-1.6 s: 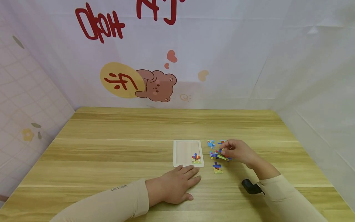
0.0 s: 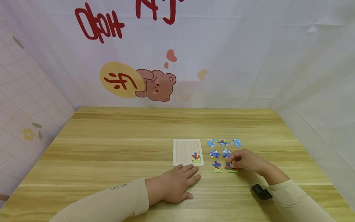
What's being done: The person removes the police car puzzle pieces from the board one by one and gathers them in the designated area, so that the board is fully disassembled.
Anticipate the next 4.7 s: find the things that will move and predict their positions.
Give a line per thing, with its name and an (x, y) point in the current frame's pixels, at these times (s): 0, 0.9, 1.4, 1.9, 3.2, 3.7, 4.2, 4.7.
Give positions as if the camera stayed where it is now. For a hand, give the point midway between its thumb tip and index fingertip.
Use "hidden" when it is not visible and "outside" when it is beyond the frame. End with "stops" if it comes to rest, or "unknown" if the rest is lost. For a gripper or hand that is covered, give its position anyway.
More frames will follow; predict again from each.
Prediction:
right hand: (230, 167) (229, 167) (229, 167) (226, 159) (195, 156) stops

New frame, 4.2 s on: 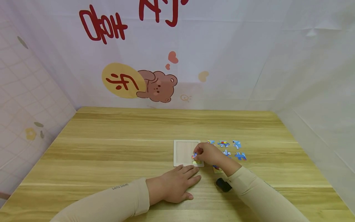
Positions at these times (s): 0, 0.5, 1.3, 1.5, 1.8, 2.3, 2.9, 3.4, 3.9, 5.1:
multicolored puzzle corner piece with blue tab: (196, 158) (196, 158) (201, 154) (207, 152) (214, 152) (228, 151) (241, 158) (244, 165) (245, 168) hidden
right hand: (195, 158) (195, 159) (199, 153) (205, 151) (213, 150) (229, 148) (241, 157) (244, 165) (243, 167) unknown

